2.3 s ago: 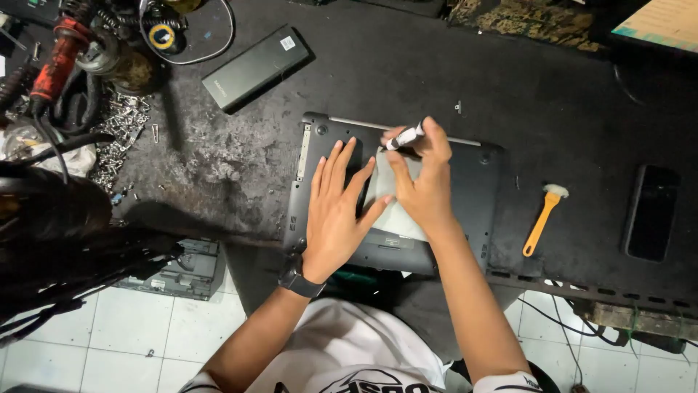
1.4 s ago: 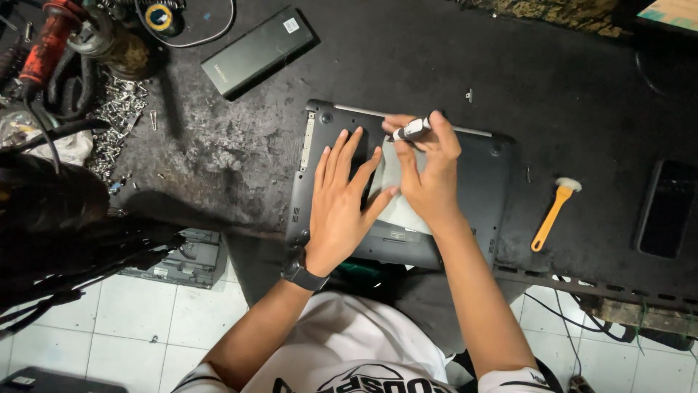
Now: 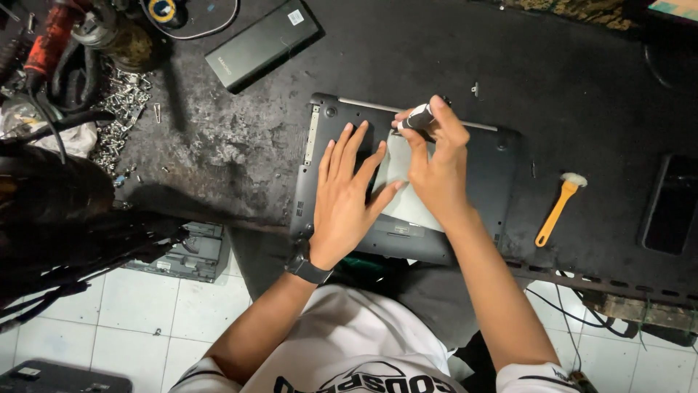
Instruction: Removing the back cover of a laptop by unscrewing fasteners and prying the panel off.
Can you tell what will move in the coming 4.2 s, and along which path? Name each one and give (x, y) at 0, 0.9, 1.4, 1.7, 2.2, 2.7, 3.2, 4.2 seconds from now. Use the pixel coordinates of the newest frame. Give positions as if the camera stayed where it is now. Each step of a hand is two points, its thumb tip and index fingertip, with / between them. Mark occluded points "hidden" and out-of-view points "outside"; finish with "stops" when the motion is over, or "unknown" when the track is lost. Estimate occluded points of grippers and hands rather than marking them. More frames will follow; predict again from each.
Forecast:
black and white screwdriver: (418, 118) (424, 114) (427, 112) (427, 110) (420, 116) (429, 107) (435, 102) (510, 184)
left hand: (400, 183)/(383, 148) (402, 182)/(385, 148) (402, 182)/(385, 148) (402, 181)/(385, 147) (402, 181)/(385, 147) (403, 180)/(387, 146) (401, 180)/(388, 146) (394, 196)/(392, 153)
right hand: (409, 129)/(440, 97) (399, 126)/(456, 90) (411, 123)/(457, 86) (414, 122)/(454, 84) (398, 127)/(447, 93) (419, 122)/(453, 86) (411, 116)/(461, 76) (507, 186)/(563, 170)

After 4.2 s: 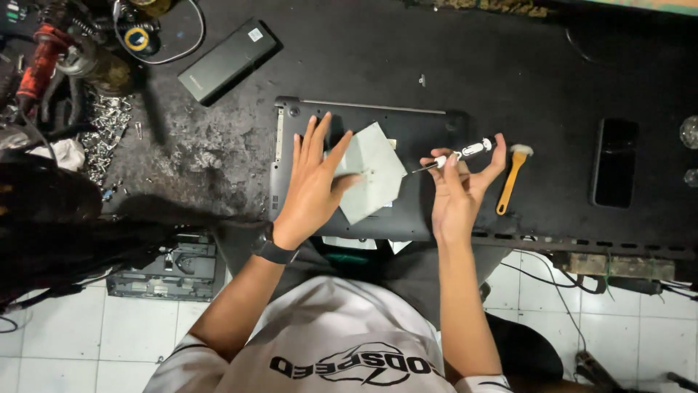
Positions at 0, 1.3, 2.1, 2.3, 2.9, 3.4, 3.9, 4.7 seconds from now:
black and white screwdriver: (460, 155) (462, 157) (463, 155) (460, 155) (454, 155) (447, 154) (432, 155) (429, 153)
silver optical drive: (366, 172) (357, 160) (353, 150) stops
left hand: (357, 177)/(350, 137) (386, 182)/(387, 136) (409, 187)/(385, 125) (400, 176)/(385, 124) (395, 172)/(386, 131) (395, 171)/(381, 139) (396, 166)/(377, 142) (396, 167)/(376, 145)
right hand: (456, 156)/(503, 136) (456, 161)/(502, 141) (459, 161)/(510, 146) (452, 158)/(506, 142) (436, 158)/(498, 143) (431, 157)/(490, 139) (421, 166)/(454, 149) (424, 161)/(448, 146)

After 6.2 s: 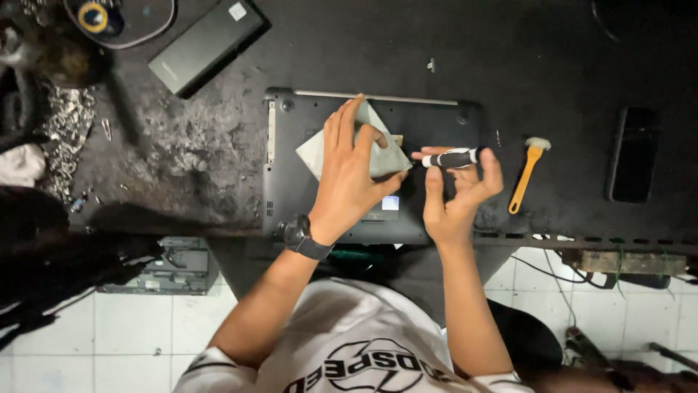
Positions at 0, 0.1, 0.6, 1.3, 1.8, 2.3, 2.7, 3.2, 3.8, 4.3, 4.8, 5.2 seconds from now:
black and white screwdriver: (448, 159) (450, 155) (456, 150) (449, 156) (443, 159) (440, 165) (443, 159) (447, 159) (441, 161) (443, 162) (532, 113) (480, 76)
left hand: (401, 174)/(379, 147) (401, 174)/(380, 148) (400, 175)/(380, 148) (402, 175)/(382, 148) (402, 175)/(383, 148) (401, 173)/(382, 146) (400, 175)/(380, 145) (400, 172)/(381, 145) (401, 172)/(383, 145) (402, 173)/(383, 145) (400, 203)/(369, 138) (389, 196)/(356, 130)
right hand: (435, 167)/(491, 146) (429, 161)/(490, 138) (437, 161)/(493, 134) (432, 161)/(488, 149) (426, 166)/(471, 149) (416, 164)/(466, 158) (431, 163)/(480, 149) (427, 162)/(486, 151) (423, 164)/(474, 151) (425, 164)/(472, 151) (510, 123)/(578, 83) (466, 83)/(478, 39)

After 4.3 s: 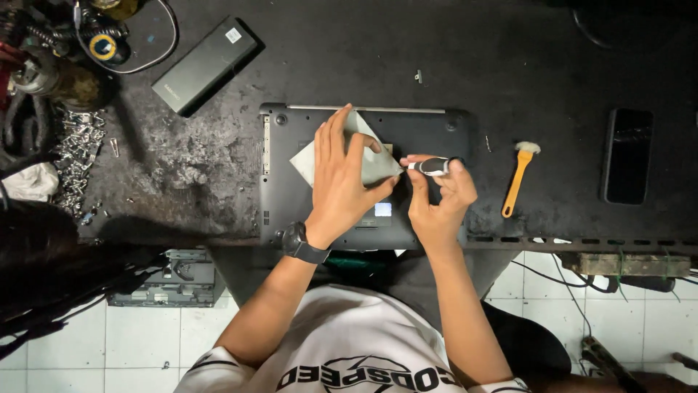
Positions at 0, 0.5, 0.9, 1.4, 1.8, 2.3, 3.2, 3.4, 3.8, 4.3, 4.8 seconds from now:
black and white screwdriver: (431, 167) (512, 117) (466, 85) hidden hidden hidden (456, 100) stops
silver optical drive: (346, 159) (353, 163) (351, 163) (326, 168) (325, 191) (357, 199) (362, 210) stops
small metal bracket: (418, 76) (418, 76) (418, 76) hidden hidden hidden hidden hidden (364, 211) stops
left hand: (393, 179)/(373, 152) (390, 207)/(358, 145) (380, 201)/(345, 137) (343, 195)/(320, 133) (332, 194)/(322, 160) (361, 206)/(368, 188) (373, 218)/(371, 205) (371, 216)/(367, 206) stops
right hand: (414, 169)/(457, 156) (494, 128)/(555, 88) (454, 92)/(464, 50) (415, 80)/(435, 83) (421, 73)/(436, 80) (445, 56)/(448, 65) (372, 206)/(369, 203) (362, 209)/(359, 203) (363, 214)/(362, 198) (367, 211)/(363, 207) (369, 210)/(367, 204)

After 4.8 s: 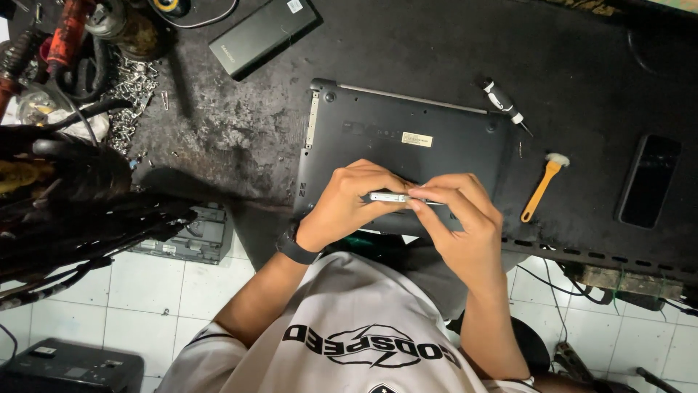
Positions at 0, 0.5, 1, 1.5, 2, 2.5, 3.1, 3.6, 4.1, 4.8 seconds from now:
black and white screwdriver: (504, 104) (504, 104) (504, 104) (504, 104) (504, 104) (505, 102) (523, 20) (483, 12) (486, 15) (506, 172)
right hand: (414, 198)/(414, 191) (412, 199)/(414, 193) (412, 198)/(412, 191) (411, 198)/(412, 191) (420, 200)/(428, 178) (509, 108)/(522, 98) (522, 26)/outside (480, 15)/outside (487, 17)/outside (506, 176)/(562, 142)

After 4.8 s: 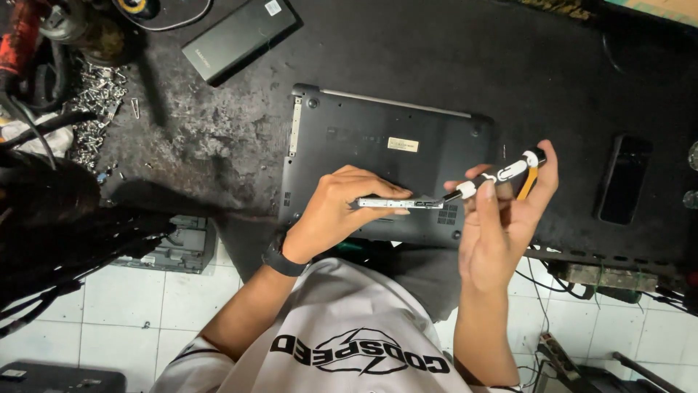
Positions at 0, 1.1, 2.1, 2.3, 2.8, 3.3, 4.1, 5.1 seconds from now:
black and white screwdriver: (493, 179) (471, 181) (473, 181) (474, 182) (480, 201) (457, 222) (436, 212) (447, 215)
right hand: (494, 183)/(547, 148) (459, 182)/(524, 148) (460, 182)/(524, 153) (461, 183)/(527, 154) (463, 200)/(547, 191) (428, 211)/(530, 230) (419, 241)/(463, 205) (427, 209)/(456, 200)

